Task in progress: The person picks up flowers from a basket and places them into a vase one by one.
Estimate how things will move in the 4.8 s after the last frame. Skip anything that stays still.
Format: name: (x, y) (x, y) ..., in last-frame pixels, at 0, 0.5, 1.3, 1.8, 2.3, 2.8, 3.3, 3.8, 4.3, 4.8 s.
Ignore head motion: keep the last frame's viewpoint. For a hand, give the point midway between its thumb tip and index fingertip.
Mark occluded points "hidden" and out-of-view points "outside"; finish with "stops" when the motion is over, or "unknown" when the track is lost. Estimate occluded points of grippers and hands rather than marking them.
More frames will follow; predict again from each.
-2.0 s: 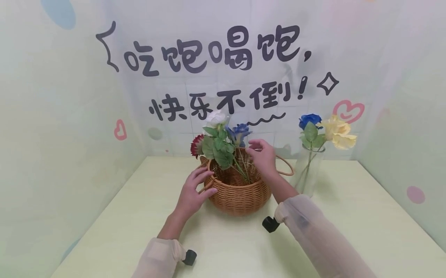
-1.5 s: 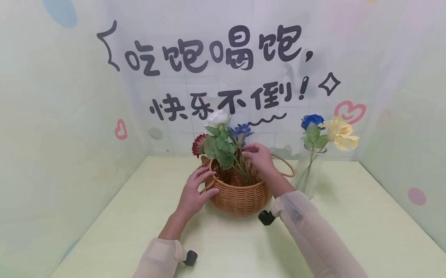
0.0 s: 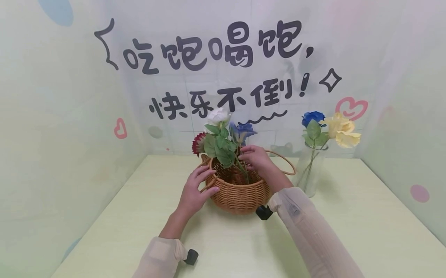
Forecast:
blue-purple iris flower: (242, 133) (243, 134) (242, 129) (238, 124) (240, 122) (245, 116) (264, 104) (292, 92) (324, 77) (346, 66)
right hand: (233, 153) (231, 155) (232, 152) (233, 149) (234, 147) (238, 142) (254, 131) (273, 122) (298, 109) (318, 98)

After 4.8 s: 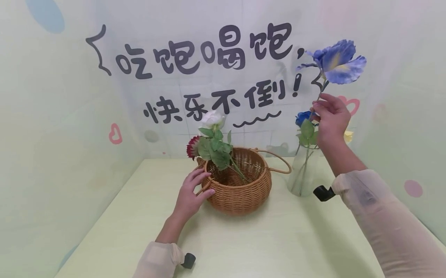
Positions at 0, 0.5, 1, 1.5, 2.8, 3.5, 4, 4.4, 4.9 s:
blue-purple iris flower: (335, 66) (354, 54) (356, 58) (330, 83) (304, 108) (297, 115) (296, 117) (296, 121) (296, 121)
right hand: (310, 98) (325, 89) (328, 94) (313, 113) (300, 132) (297, 133) (300, 136) (303, 140) (294, 145)

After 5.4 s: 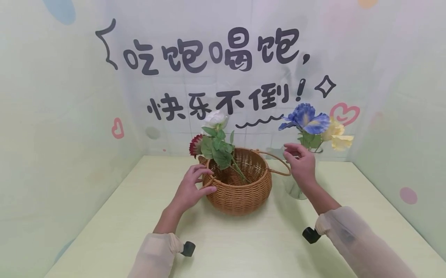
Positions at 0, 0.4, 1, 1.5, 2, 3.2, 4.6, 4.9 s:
dark red flower with broad leaves: (197, 146) (197, 146) (197, 146) (197, 146) (197, 146) (189, 155) (196, 138) (204, 126)
right hand: (278, 149) (260, 148) (236, 145) (228, 152) (224, 162) (226, 172) (227, 169) (228, 163)

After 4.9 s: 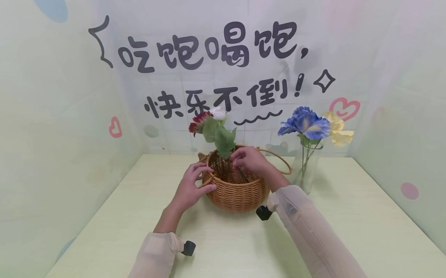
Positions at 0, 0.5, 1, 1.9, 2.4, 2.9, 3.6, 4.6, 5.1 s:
dark red flower with broad leaves: (201, 124) (228, 103) (233, 98) (258, 86) (294, 73) (327, 52) (387, 39) (404, 74) (399, 97)
right hand: (226, 161) (231, 150) (232, 147) (243, 140) (263, 131) (283, 117) (324, 109) (333, 124) (326, 134)

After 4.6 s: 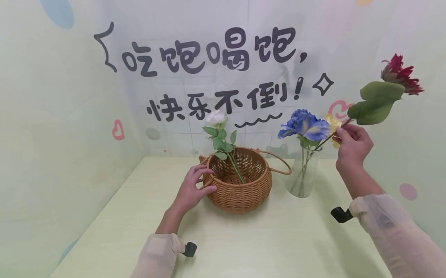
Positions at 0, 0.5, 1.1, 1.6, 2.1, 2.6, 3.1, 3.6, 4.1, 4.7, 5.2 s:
dark red flower with broad leaves: (399, 77) (396, 99) (395, 110) (389, 106) (387, 106) (388, 108) (376, 104) (377, 106) (376, 106) (368, 108) (368, 108)
right hand: (332, 126) (325, 136) (327, 139) (327, 138) (325, 137) (323, 138) (317, 139) (317, 141) stops

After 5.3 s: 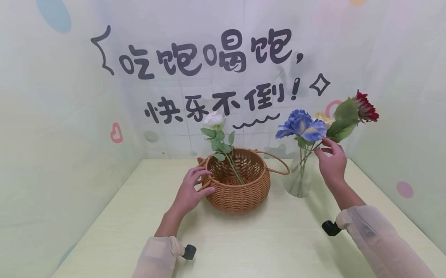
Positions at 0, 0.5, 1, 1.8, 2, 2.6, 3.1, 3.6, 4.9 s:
right hand: (313, 143) (311, 152) (296, 156) (265, 155) (258, 154) (239, 149) (231, 148) (226, 158) (226, 164)

